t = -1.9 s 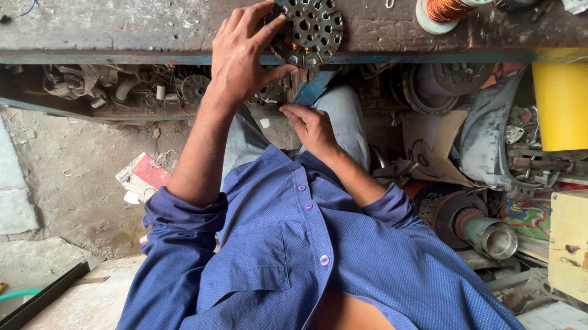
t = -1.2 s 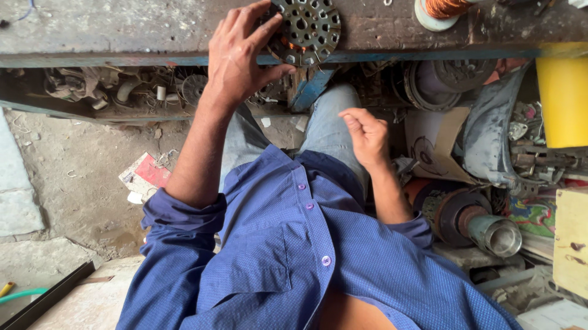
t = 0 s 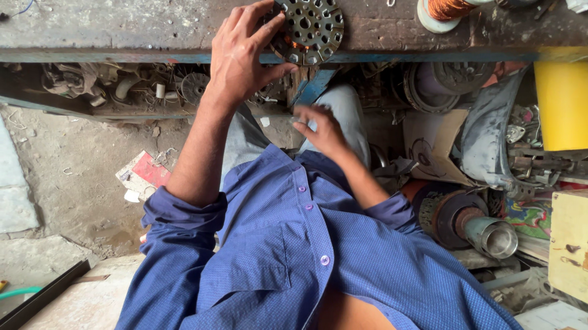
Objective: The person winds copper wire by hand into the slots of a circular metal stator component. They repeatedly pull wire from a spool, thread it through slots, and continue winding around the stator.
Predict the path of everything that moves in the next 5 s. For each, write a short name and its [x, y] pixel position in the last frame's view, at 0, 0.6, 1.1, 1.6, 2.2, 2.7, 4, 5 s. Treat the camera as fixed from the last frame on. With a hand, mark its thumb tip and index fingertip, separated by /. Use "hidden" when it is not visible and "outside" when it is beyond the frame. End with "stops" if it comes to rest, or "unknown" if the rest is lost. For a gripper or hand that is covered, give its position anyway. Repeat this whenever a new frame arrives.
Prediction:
thin copper wire strand: [301, 88] [313, 65] [313, 69] [298, 77] [318, 77] [306, 77] [322, 77] [286, 97]
right hand: [296, 125]/[299, 108] [327, 69]/[320, 75] [328, 72]/[320, 80] [287, 92]/[283, 98] [332, 88]/[326, 94] [311, 90]/[304, 93] [338, 97]/[333, 98] [267, 142]/[265, 139]

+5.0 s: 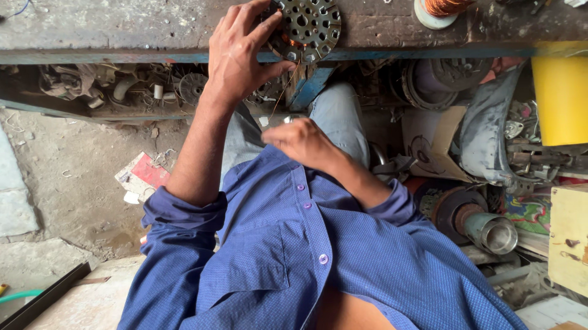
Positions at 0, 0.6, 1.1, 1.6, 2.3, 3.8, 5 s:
thin copper wire strand: [283, 94] [298, 67] [299, 72] [327, 67] [308, 76] [339, 77] [325, 90]
right hand: [265, 140]/[263, 137] [294, 77]/[288, 75] [300, 85]/[295, 87] [341, 84]/[333, 90] [325, 95]/[315, 102] [360, 108]/[351, 110] [336, 119]/[334, 116]

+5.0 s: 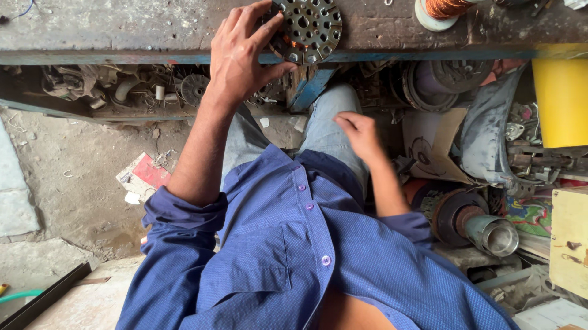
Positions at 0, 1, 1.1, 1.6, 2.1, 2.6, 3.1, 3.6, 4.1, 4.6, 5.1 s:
thin copper wire strand: [326, 92] [294, 100] [296, 99] [319, 58] [299, 65] [302, 73] [314, 81] [327, 73] [294, 87] [302, 89] [343, 83]
left hand: [292, 71]/[280, 13] [291, 71]/[280, 15] [291, 71]/[281, 16] [292, 74]/[280, 18] [288, 72]/[278, 19] [290, 74]/[278, 19] [289, 73]/[279, 19] [291, 73]/[279, 17] [290, 72]/[281, 16] [288, 73]/[279, 14] [281, 67]/outside
right hand: [337, 120]/[335, 118] [300, 154]/[297, 149] [291, 165]/[283, 148] [322, 79]/[338, 52] [304, 78]/[298, 72] [291, 95]/[286, 94] [344, 95]/[342, 109] [358, 94]/[352, 111] [280, 124]/[277, 134] [303, 120]/[296, 132] [370, 120]/[367, 135]

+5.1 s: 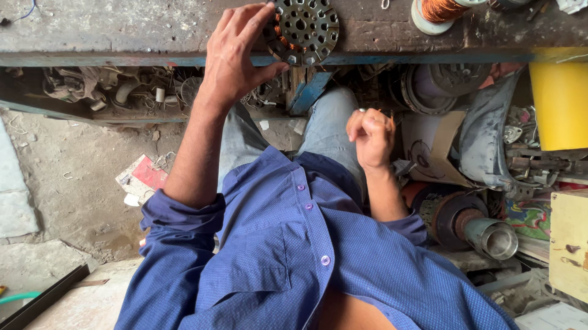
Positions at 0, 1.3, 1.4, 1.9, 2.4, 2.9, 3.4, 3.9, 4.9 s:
thin copper wire strand: [343, 84] [305, 97] [309, 94] [346, 87] [351, 93] [288, 99] [313, 94] [358, 101] [315, 69]
left hand: [282, 68]/[271, 1] [284, 72]/[277, 26] stops
right hand: [370, 121]/[366, 136] [294, 136]/[298, 148] [312, 125]/[313, 138] [380, 125]/[378, 140] [384, 153]/[388, 162] [268, 131]/[279, 146] [328, 113]/[328, 123] [398, 125]/[399, 124] [329, 84]/[322, 81]

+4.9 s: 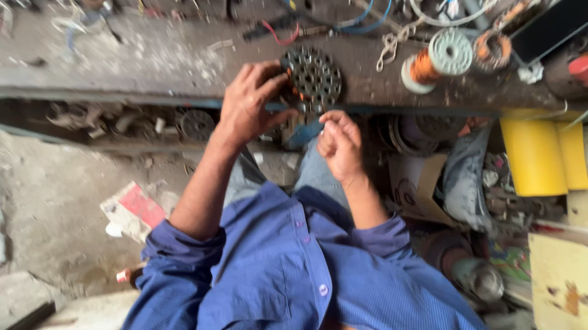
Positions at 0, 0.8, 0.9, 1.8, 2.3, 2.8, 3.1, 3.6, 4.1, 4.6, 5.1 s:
thin copper wire strand: [320, 113] [298, 121] [300, 119] [311, 122] [310, 116] [311, 119] [315, 116] [322, 116] [332, 113] [326, 112] [323, 117]
left hand: [291, 113]/[287, 75] [299, 118]/[287, 75] [299, 120]/[288, 74] [299, 121]/[292, 74] [304, 121]/[293, 75] [303, 118]/[292, 73] [300, 118]/[289, 73] [301, 117]/[288, 71] [301, 116]/[290, 71] [298, 115]/[290, 72] [283, 100]/[288, 72]
right hand: [331, 127]/[325, 124] [305, 135]/[300, 123] [307, 124]/[301, 122] [313, 124]/[304, 131] [323, 124]/[314, 124] [325, 125]/[317, 126] [326, 125]/[322, 120] [336, 124]/[332, 123] [346, 121]/[340, 121] [338, 119]/[335, 118] [341, 133]/[335, 134]

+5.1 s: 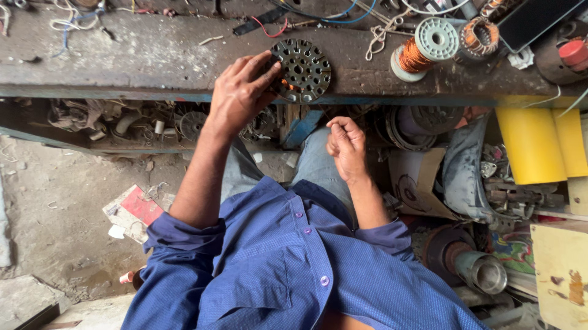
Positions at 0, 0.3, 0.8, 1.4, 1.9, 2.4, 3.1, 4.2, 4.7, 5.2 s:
thin copper wire strand: [317, 109] [319, 104] [292, 125] [304, 106] [310, 107] [297, 111] [316, 112] [329, 102] [303, 119] [306, 107]
right hand: [335, 125]/[330, 126] [343, 121]/[336, 122] [289, 151]/[284, 152] [305, 106]/[303, 108] [320, 111]/[312, 112] [293, 121]/[287, 123] [334, 124]/[328, 124] [349, 101]/[341, 102] [312, 140]/[306, 142] [315, 105]/[312, 104]

